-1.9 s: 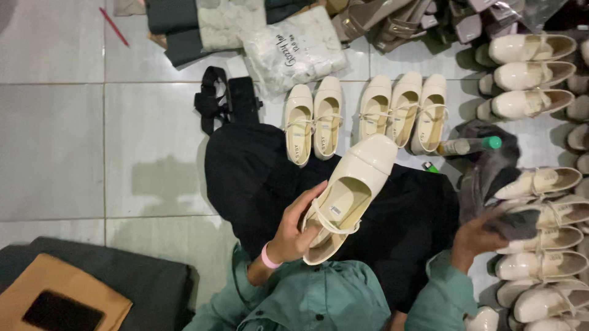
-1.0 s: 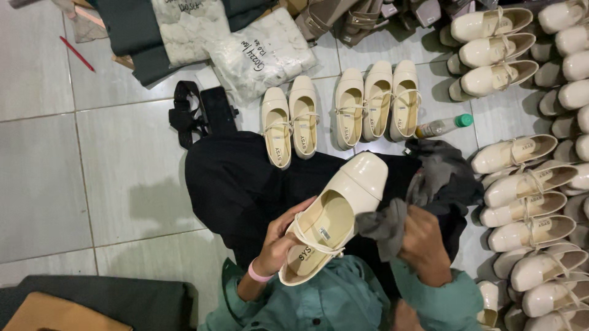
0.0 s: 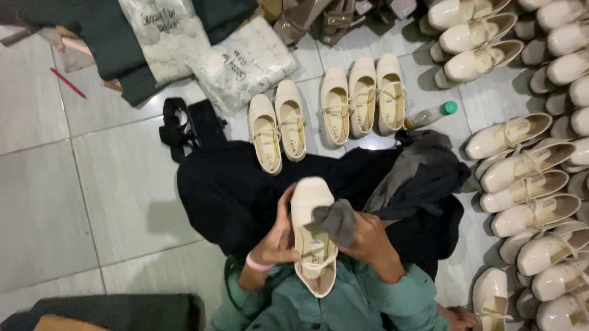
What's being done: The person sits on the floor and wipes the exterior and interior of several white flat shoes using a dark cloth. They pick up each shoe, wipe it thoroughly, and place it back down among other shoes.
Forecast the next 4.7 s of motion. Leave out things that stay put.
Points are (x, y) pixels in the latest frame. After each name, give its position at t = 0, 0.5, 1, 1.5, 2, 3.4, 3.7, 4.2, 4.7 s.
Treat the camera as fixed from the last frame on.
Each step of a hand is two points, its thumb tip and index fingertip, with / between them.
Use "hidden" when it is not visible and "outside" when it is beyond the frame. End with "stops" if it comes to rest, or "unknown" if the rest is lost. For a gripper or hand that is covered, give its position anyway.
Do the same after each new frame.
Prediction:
cream flat shoe with strap: (314, 235) (315, 232) (319, 235) (320, 235) (325, 235) (327, 231) (328, 239) (318, 235) (308, 224)
left hand: (310, 252)/(298, 187) (318, 221)/(304, 185) (316, 222)/(310, 187) (298, 224)/(313, 187) (313, 219)/(322, 187) (300, 221)/(326, 190) (327, 235)/(332, 194) (317, 221)/(334, 205) (306, 199)/(320, 201)
right hand: (330, 226)/(340, 202) (337, 222)/(345, 220) (335, 212)/(349, 215) (334, 218)/(341, 214) (343, 235)/(347, 225) (348, 267)/(355, 256) (361, 217)/(372, 209) (354, 199)/(357, 191) (336, 227)/(342, 219)

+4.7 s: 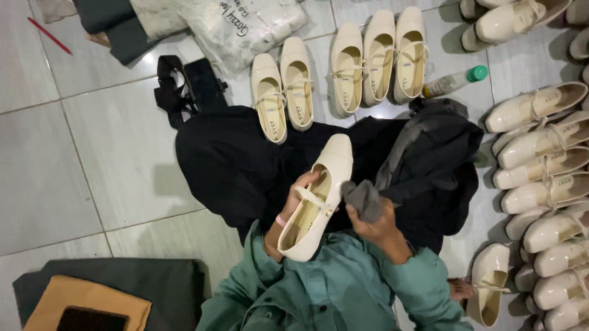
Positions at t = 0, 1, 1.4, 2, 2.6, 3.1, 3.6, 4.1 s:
cream flat shoe with strap: (318, 198) (322, 192) (323, 189) (309, 174) (289, 169) (277, 170) (288, 168) (295, 164)
dark gray cloth: (414, 149) (403, 154) (408, 139) (388, 161) (392, 157) stops
left hand: (316, 172)/(331, 174) (327, 189)/(333, 170) (318, 177)/(332, 170) (298, 150)/(322, 150) (273, 157)/(266, 148) (273, 159)/(245, 156) (267, 150)/(272, 139) (277, 151)/(285, 146)
right hand: (347, 202)/(354, 194) (363, 202)/(374, 191) (357, 186)/(363, 191) (311, 245)/(337, 197) (345, 204)/(359, 191) (322, 213)/(331, 208) (329, 210)/(345, 204) (312, 223)/(334, 209)

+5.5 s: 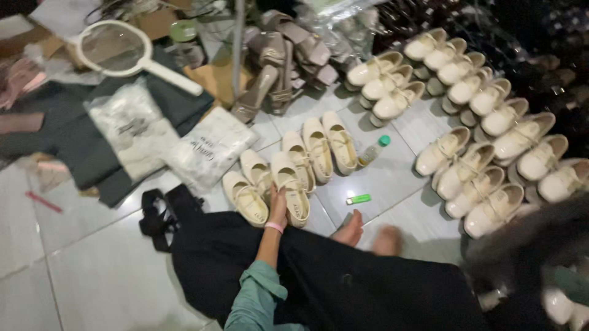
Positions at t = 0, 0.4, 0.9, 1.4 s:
cream flat shoe with strap: (290, 188) (293, 167) (303, 152) (314, 145)
dark gray cloth: (534, 248) (463, 164) (488, 156) (423, 155)
left hand: (284, 190)/(277, 179) (279, 170)/(270, 159) (289, 177)/(275, 161) (382, 178)/(378, 171)
right hand: (555, 169)/(564, 170) (486, 100)/(489, 102) (511, 130)/(515, 135) (399, 126)/(413, 108)

